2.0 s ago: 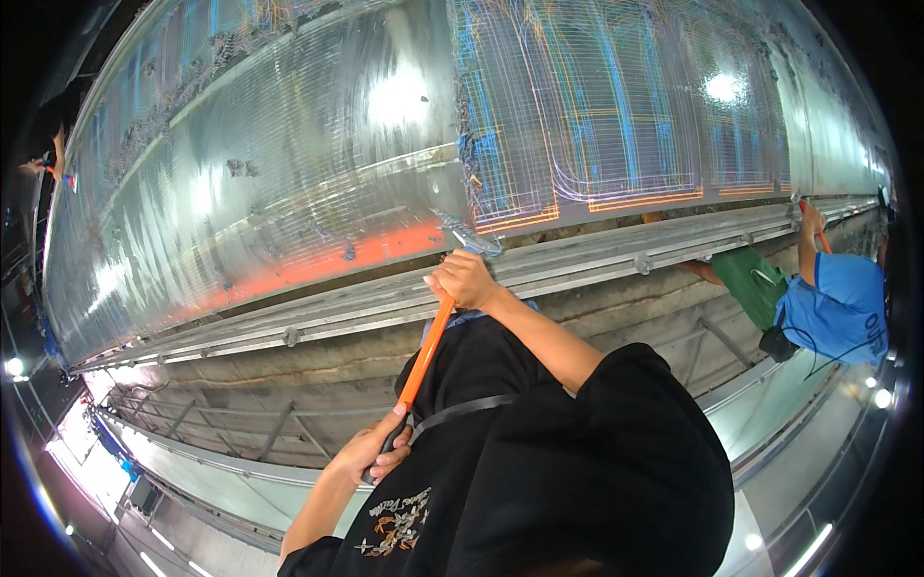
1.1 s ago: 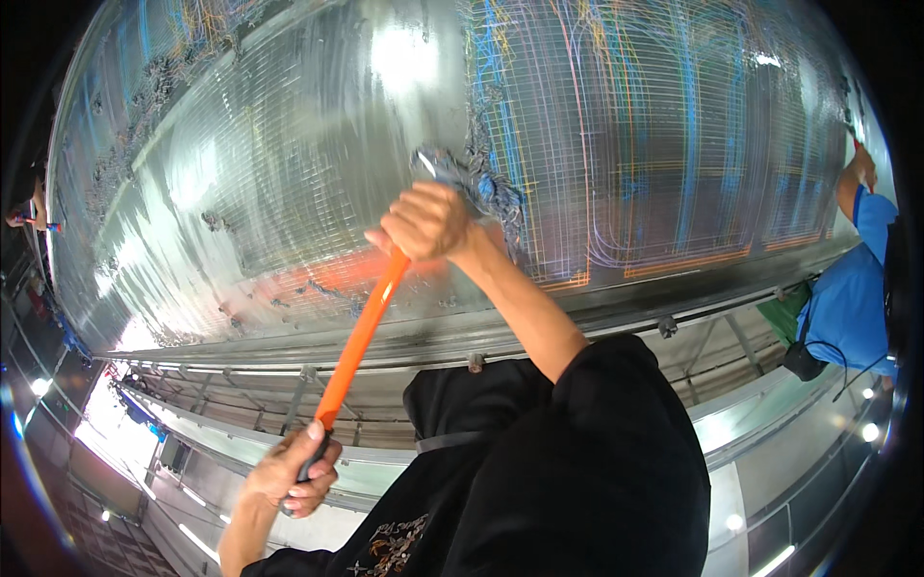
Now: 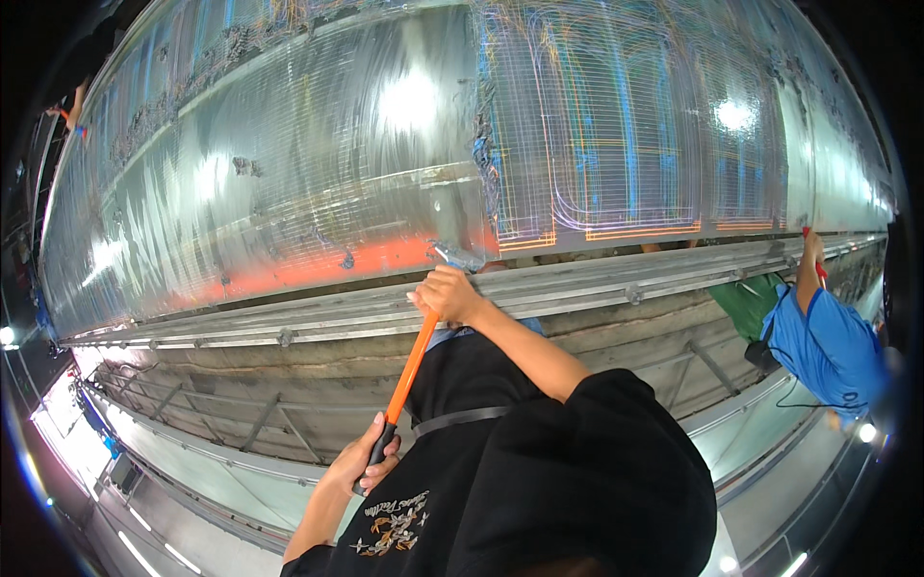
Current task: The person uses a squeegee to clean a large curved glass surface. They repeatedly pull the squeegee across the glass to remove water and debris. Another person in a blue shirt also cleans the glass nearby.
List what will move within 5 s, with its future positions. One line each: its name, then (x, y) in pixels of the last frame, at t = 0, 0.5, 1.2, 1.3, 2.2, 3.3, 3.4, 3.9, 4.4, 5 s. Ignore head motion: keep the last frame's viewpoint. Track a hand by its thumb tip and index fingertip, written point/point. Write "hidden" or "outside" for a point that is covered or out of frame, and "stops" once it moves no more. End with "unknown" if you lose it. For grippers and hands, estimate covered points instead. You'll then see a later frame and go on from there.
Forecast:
long orange-handled scraper with black grip: (413, 364) (385, 212) (376, 166) (377, 262) (415, 276) (425, 353) (428, 355) (399, 132) (397, 93) (443, 328)
left hand: (374, 413)/(380, 455) (336, 242)/(325, 311) (337, 188)/(342, 236) (343, 302)/(351, 355) (371, 324)/(361, 391) (392, 406)/(393, 446) (400, 403)/(401, 445) (347, 150)/(330, 206) (362, 104)/(361, 145) (404, 383)/(398, 431)
right hand: (411, 298)/(428, 300) (398, 148)/(425, 157) (384, 100)/(409, 111) (379, 191)/(403, 197) (422, 212)/(441, 217) (416, 293)/(438, 294) (421, 287)/(442, 288) (410, 78)/(434, 92) (409, 39)/(433, 51) (445, 264)/(464, 268)

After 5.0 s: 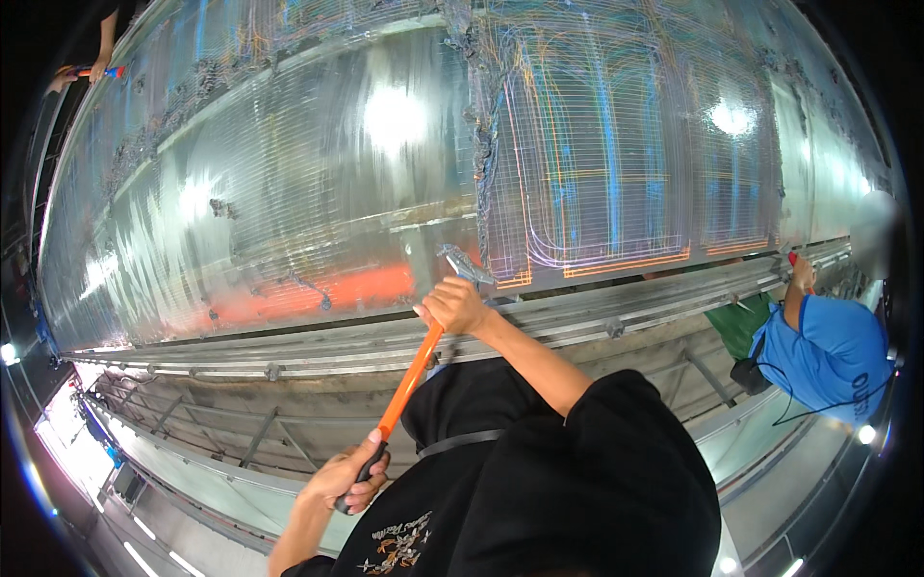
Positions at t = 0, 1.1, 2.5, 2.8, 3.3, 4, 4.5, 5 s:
long orange-handled scraper with black grip: (414, 375) (408, 398) (398, 283) (440, 405) (416, 281) (398, 274) (440, 362) (422, 72)
left hand: (376, 432)/(373, 474) (380, 435)/(379, 477) (365, 331)/(369, 389) (413, 456)/(410, 494) (372, 329)/(363, 411) (369, 326)/(378, 381) (416, 416)/(418, 462) (390, 84)/(390, 124)
right hand: (419, 307)/(437, 310) (406, 314)/(425, 315) (395, 203)/(420, 204) (433, 333)/(452, 337) (412, 206)/(440, 213) (392, 199)/(414, 201) (429, 282)/(452, 284) (435, 18)/(456, 31)

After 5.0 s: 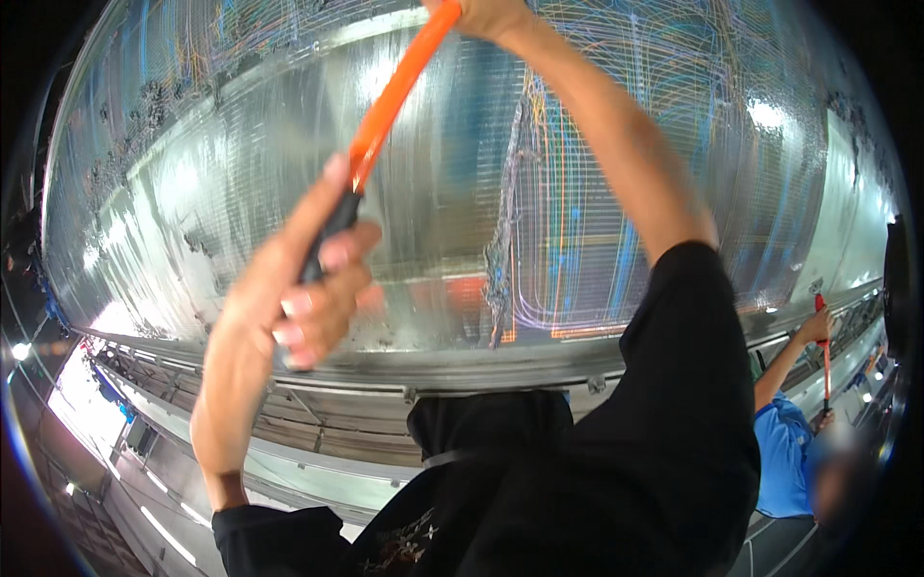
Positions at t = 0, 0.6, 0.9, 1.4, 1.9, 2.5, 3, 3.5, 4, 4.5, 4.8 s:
long orange-handled scraper with black grip: (372, 133) (415, 440) (425, 436) (364, 267) (360, 296) (414, 410) (357, 187) (382, 389) (420, 418) (372, 112) (383, 305)
left hand: (317, 186)/(316, 278) (385, 488)/(379, 513) (394, 487)/(383, 515) (288, 353)/(289, 450) (322, 360)/(326, 418) (385, 466)/(379, 502) (306, 221)/(300, 320) (353, 443)/(349, 480) (386, 470)/(373, 504) (318, 155)/(307, 260) (340, 381)/(347, 443)
right hand: (404, 18)/(439, 32) (414, 377)/(431, 379) (435, 360)/(453, 364) (390, 126)/(426, 142) (379, 173)/(411, 178) (418, 318)/(445, 322) (405, 27)/(439, 42) (387, 295)/(414, 299) (441, 324)/(460, 331) outside (381, 188)/(418, 191)

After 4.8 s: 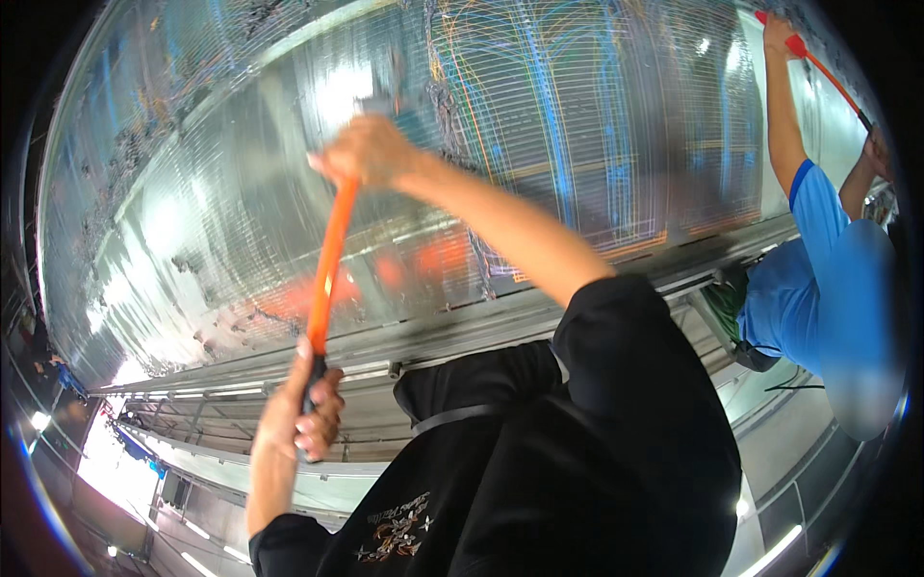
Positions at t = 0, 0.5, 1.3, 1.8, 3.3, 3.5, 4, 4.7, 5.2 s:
long orange-handled scraper with black grip: (329, 264) (436, 412) (281, 169) (348, 317) (341, 276) (418, 404) (426, 369) (328, 108) (443, 398)
left hand: (296, 335)/(311, 397) (415, 460)/(413, 492) (219, 209)/(202, 310) (323, 371)/(334, 422) (315, 327)/(322, 388) (403, 448)/(398, 481) (403, 428)/(389, 474) (277, 133)/(276, 203) (423, 450)/(415, 480)
right hand: (317, 169)/(352, 167) (433, 333)/(450, 337) (321, 58)/(362, 67) (348, 216)/(375, 213) (349, 164)/(380, 163) (415, 316)/(438, 316) (430, 271)/(453, 274) (350, 9)/(381, 18) (445, 318)/(462, 321)

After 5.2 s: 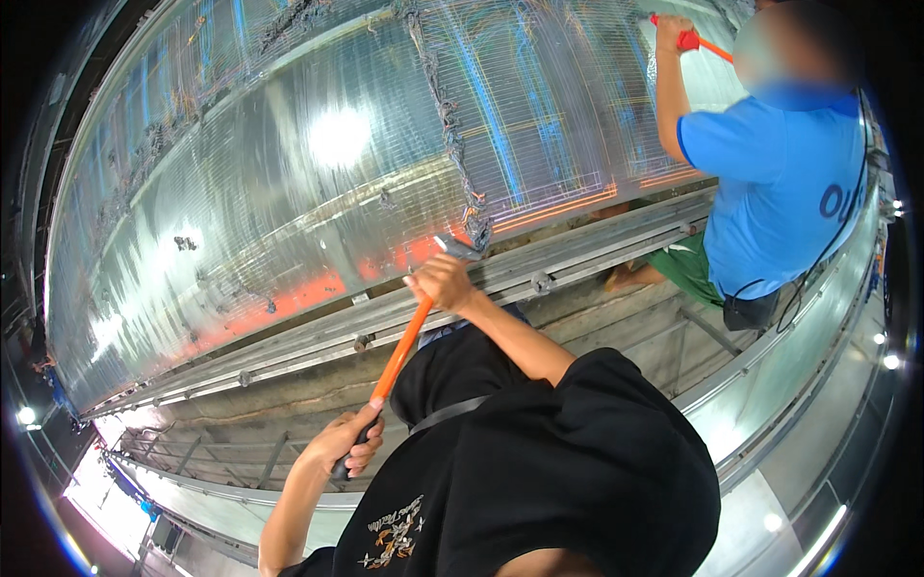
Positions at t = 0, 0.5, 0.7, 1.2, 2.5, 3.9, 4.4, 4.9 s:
long orange-handled scraper with black grip: (401, 351) (357, 219) (318, 111) (337, 186) (309, 29) (318, 98) (378, 200) (449, 338)
left hand: (374, 397)/(365, 437) (311, 247)/(274, 298) (270, 120)/(235, 159) (304, 211)/(296, 257) (293, 23)/(283, 33) (287, 89)/(272, 119) (347, 217)/(347, 270) (424, 384)/(417, 430)
right hand: (407, 279)/(424, 285) (379, 165)/(402, 172) (341, 75)/(366, 84) (352, 118)/(375, 127) outside/(367, 3) (356, 42)/(376, 53) (383, 124)/(407, 132) (443, 266)/(460, 272)

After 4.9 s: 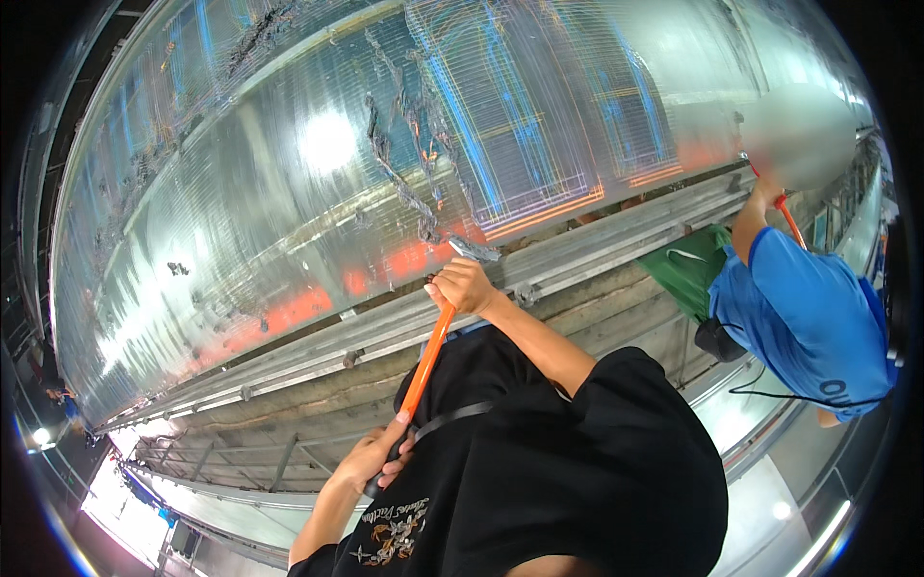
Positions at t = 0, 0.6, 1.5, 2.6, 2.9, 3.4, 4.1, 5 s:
long orange-handled scraper with black grip: (429, 358) (303, 115) (439, 348) (328, 177) (413, 358) (381, 252) (326, 95) (347, 137)
left hand: (403, 407)/(399, 449) (253, 125)/(228, 168) (414, 394)/(406, 435) (293, 191)/(285, 240) (391, 398)/(386, 440) (350, 283)/(317, 336) (297, 97)/(290, 130) (297, 155)/(260, 203)
right hand: (424, 282)/(442, 286) (331, 70)/(356, 78) (442, 267)/(459, 274) (347, 101)/(372, 112) (418, 267)/(434, 274) (415, 181)/(435, 192) (343, 33)/(370, 47) (379, 86)/(404, 97)

